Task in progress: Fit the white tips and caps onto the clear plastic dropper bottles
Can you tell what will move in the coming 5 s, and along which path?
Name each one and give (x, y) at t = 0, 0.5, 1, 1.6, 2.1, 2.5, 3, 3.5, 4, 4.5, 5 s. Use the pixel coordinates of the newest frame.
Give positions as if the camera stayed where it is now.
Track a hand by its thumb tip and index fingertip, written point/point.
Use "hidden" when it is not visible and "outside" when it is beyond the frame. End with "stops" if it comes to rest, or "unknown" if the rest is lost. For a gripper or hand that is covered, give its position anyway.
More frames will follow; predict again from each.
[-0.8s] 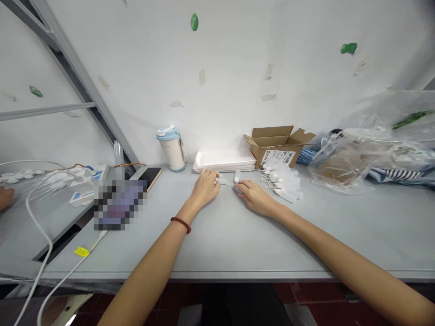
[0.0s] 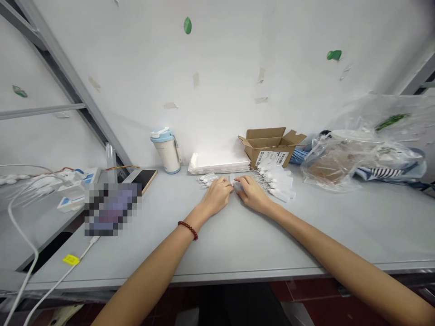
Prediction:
small clear dropper bottle with white tip: (237, 186) (236, 185) (238, 186) (238, 185) (239, 183) (237, 185) (235, 187) (235, 186) (235, 186) (229, 193) (213, 192)
left hand: (229, 190)/(235, 192) (232, 180)/(235, 179) (229, 179)/(226, 181) (229, 178)/(228, 176) (230, 178)/(230, 181) (233, 180)/(228, 187) (233, 182)/(231, 186) (234, 183)/(232, 188) (230, 178)/(232, 186) (224, 192)/(218, 199) (205, 181)/(204, 181)
right hand: (238, 191)/(233, 182) (233, 190)/(230, 185) (236, 188)/(235, 188) (237, 186)/(238, 193) (238, 183)/(239, 191) (238, 185)/(238, 193) (237, 186)/(236, 194) (236, 187)/(237, 196) (235, 186)/(236, 194) (233, 193)/(234, 195) (244, 185)/(242, 186)

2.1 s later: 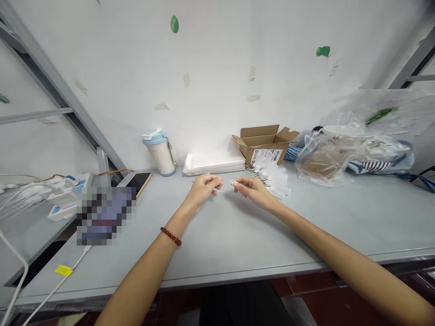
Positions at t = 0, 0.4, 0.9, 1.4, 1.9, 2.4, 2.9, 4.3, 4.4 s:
small clear dropper bottle with white tip: (234, 183) (232, 185) (231, 187) (231, 186) (231, 186) (225, 193) (209, 193) hidden hidden
left hand: (225, 179)/(226, 182) (228, 180)/(224, 187) (228, 182)/(227, 187) (229, 183)/(227, 189) (225, 179)/(228, 186) (220, 193)/(214, 200) (201, 182)/(200, 182) (212, 177)/(207, 172) (215, 177)/(211, 171)
right hand: (233, 183)/(234, 191) (233, 185)/(233, 193) (232, 186)/(232, 194) (231, 187)/(233, 196) (231, 186)/(232, 194) (229, 193)/(230, 195) (239, 184)/(239, 186) (266, 170)/(262, 166) (261, 170)/(257, 165)

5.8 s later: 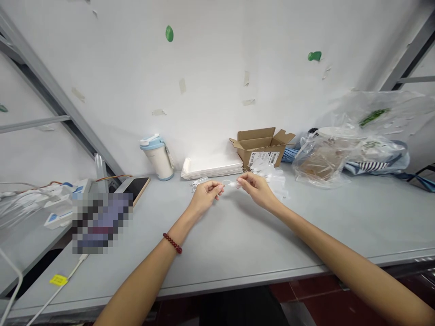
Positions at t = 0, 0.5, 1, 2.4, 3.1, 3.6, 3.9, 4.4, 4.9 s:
small clear dropper bottle with white tip: (234, 184) (234, 183) (234, 185) (234, 189) (233, 192) (232, 192) (235, 187) (234, 192) (235, 188)
left hand: (225, 185)/(225, 188) (226, 184)/(226, 187) (227, 184)/(227, 187) (227, 186)/(226, 191) (226, 192)/(225, 198) (227, 192)/(226, 198) (226, 187)/(224, 193) (227, 193)/(226, 200) (233, 199)/(231, 195)

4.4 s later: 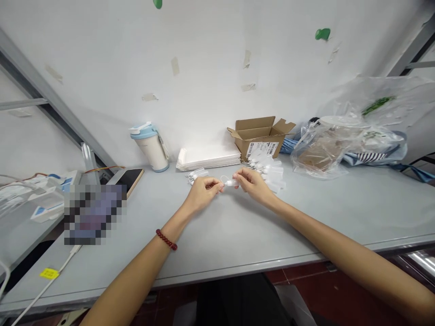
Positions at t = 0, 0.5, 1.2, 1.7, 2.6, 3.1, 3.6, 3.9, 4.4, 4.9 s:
small clear dropper bottle with white tip: (231, 183) (233, 179) (200, 169) hidden hidden hidden hidden hidden hidden hidden
small clear dropper bottle with white tip: hidden hidden hidden hidden (263, 166) (260, 164) (232, 168) (229, 177) (232, 176) (229, 177)
left hand: (224, 185)/(224, 191) (230, 190)/(228, 186) (191, 170)/(192, 173) (197, 175)/(195, 176) (208, 188)/(208, 190) (209, 186)/(207, 191) (217, 175)/(217, 171) (221, 178)/(220, 186) (224, 187)/(223, 185) (224, 181)/(222, 184)
right hand: (233, 175)/(234, 180) (237, 169)/(238, 176) (261, 160)/(257, 161) (267, 164)/(261, 164) (269, 167)/(263, 163) (268, 167)/(259, 163) (237, 164)/(237, 164) (233, 167)/(235, 171) (236, 165)/(238, 172) (231, 171)/(234, 173)

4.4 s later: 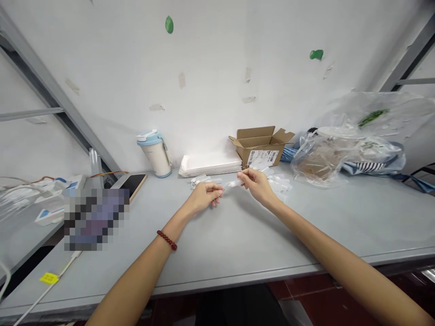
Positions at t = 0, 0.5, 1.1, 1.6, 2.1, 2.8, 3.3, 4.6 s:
right hand: (237, 173)/(239, 179) (233, 179)/(236, 181) (233, 179)/(236, 181) (233, 178)/(237, 181) (234, 178)/(237, 181) (234, 179)/(238, 181) stops

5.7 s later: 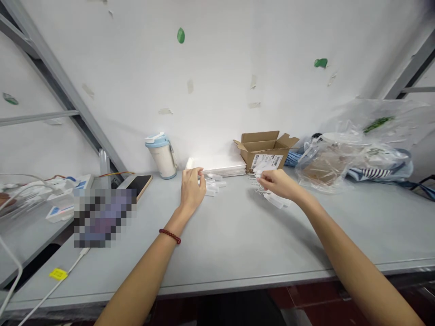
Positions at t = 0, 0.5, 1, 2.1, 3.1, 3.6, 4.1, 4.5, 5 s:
small clear dropper bottle with white tip: hidden (276, 203) (249, 192) (239, 191) (237, 191) (237, 193) (239, 192) (237, 192) (237, 198)
left hand: (202, 176)/(205, 170) (211, 184)/(214, 187) (225, 186)/(225, 193) (232, 187)/(231, 192) (233, 188)/(233, 192) (233, 188)/(232, 193) (233, 189)/(231, 194) (232, 190)/(231, 194) (234, 194)/(234, 201)
right hand: (259, 180)/(267, 187) (273, 204)/(280, 203) (252, 196)/(261, 198) (239, 189)/(239, 201) (239, 190)/(238, 201) (239, 191)/(239, 202) (240, 190)/(239, 201) (238, 191)/(238, 202) (241, 196)/(241, 204)

